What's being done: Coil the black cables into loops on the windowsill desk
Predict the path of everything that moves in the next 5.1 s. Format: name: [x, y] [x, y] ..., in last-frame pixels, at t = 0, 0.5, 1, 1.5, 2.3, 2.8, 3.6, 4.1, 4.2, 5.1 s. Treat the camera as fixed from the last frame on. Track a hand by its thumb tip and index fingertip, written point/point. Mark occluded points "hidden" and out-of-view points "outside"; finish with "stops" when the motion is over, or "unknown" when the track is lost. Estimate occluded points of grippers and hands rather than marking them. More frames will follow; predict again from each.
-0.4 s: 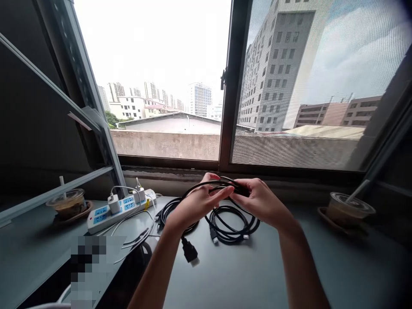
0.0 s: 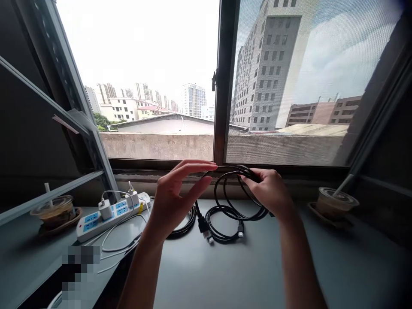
black HDMI cable: [237, 192] [237, 187] [215, 178] [219, 180] [216, 166] [219, 182] [218, 201] [224, 204] [225, 210] [230, 218]
left hand: [212, 180]/[216, 166] [225, 180]/[221, 161] [204, 168]/[188, 193] [204, 167]/[187, 198] [197, 163]/[191, 190] [209, 169]/[191, 188] [209, 168]/[201, 184] [214, 190]/[211, 197] [215, 198]/[214, 199] [216, 214]/[218, 202]
right hand: [240, 176]/[241, 182] [240, 182]/[234, 176] [229, 175]/[226, 171] [233, 173]/[227, 169] [232, 171]/[229, 174] [230, 171]/[231, 151] [230, 174]/[228, 170] [221, 184]/[218, 186] [222, 192]/[222, 197] [226, 203]/[227, 203]

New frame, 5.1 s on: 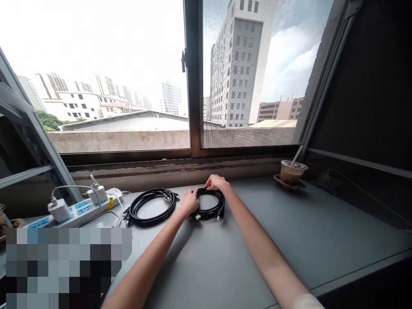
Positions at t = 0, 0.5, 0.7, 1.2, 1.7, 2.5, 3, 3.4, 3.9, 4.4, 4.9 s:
left hand: [196, 199]/[197, 188] [192, 195]/[195, 192] [195, 200]/[200, 195] [191, 203]/[196, 202] [201, 205]/[202, 203] [208, 210]/[211, 212] [212, 216]/[216, 210] [215, 218]/[213, 215] [209, 211]/[208, 204] [177, 201]/[172, 199] [174, 201]/[171, 204]
right hand: [205, 187]/[206, 187] [213, 188]/[212, 186] [226, 189]/[225, 187] [231, 197]/[233, 194] [231, 197]/[233, 192] [222, 190]/[222, 191] [220, 191]/[223, 191] [223, 192]/[227, 194] [224, 195]/[227, 196] stops

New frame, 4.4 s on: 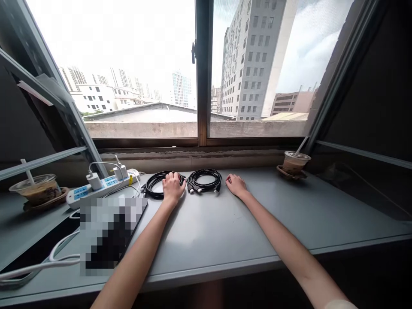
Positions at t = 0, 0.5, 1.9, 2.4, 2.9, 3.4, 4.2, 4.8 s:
thick black HDMI cable: [163, 185] [162, 183] [155, 177] [141, 165] [111, 149] [173, 203] [200, 227] [199, 226]
left hand: [184, 181]/[181, 179] [182, 181]/[179, 183] [168, 171]/[168, 171] [162, 162]/[161, 157] [121, 139]/[134, 138] [176, 216]/[182, 212] [214, 256]/[208, 247] [216, 256]/[207, 252]

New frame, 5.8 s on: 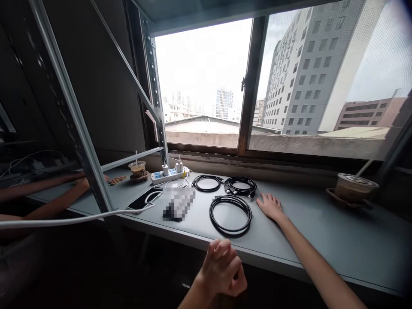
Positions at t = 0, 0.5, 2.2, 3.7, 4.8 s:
left hand: [236, 269]/[236, 273] [220, 209]/[219, 225] [223, 224]/[223, 229] [214, 203]/[212, 211] [228, 220]/[223, 223]

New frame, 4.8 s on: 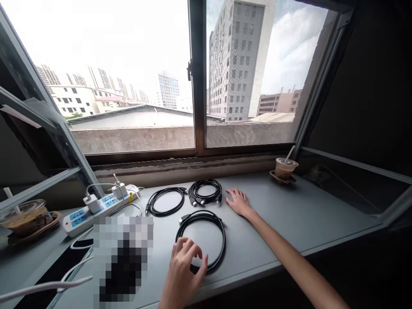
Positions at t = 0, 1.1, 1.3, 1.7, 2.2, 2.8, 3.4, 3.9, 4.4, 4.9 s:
thick black HDMI cable: [201, 241] [206, 191] [195, 169] [183, 162] [182, 161] [202, 160] [191, 164] [189, 160] [207, 165] [211, 172]
left hand: [206, 256]/[201, 262] [215, 158]/[212, 157] [208, 140]/[206, 143] [197, 145]/[198, 150] [101, 136]/[125, 140] [91, 140]/[125, 185] [185, 138]/[181, 175] [180, 135]/[189, 169] [199, 144]/[204, 175] [200, 155]/[191, 151]
right hand: [226, 198]/[227, 190] [221, 164]/[217, 173] [210, 142]/[193, 159] [195, 161]/[186, 157] [243, 133]/[235, 132] [263, 139]/[263, 139] [201, 155]/[194, 144] [207, 144]/[202, 137] [199, 171]/[195, 142] [213, 156]/[203, 147]

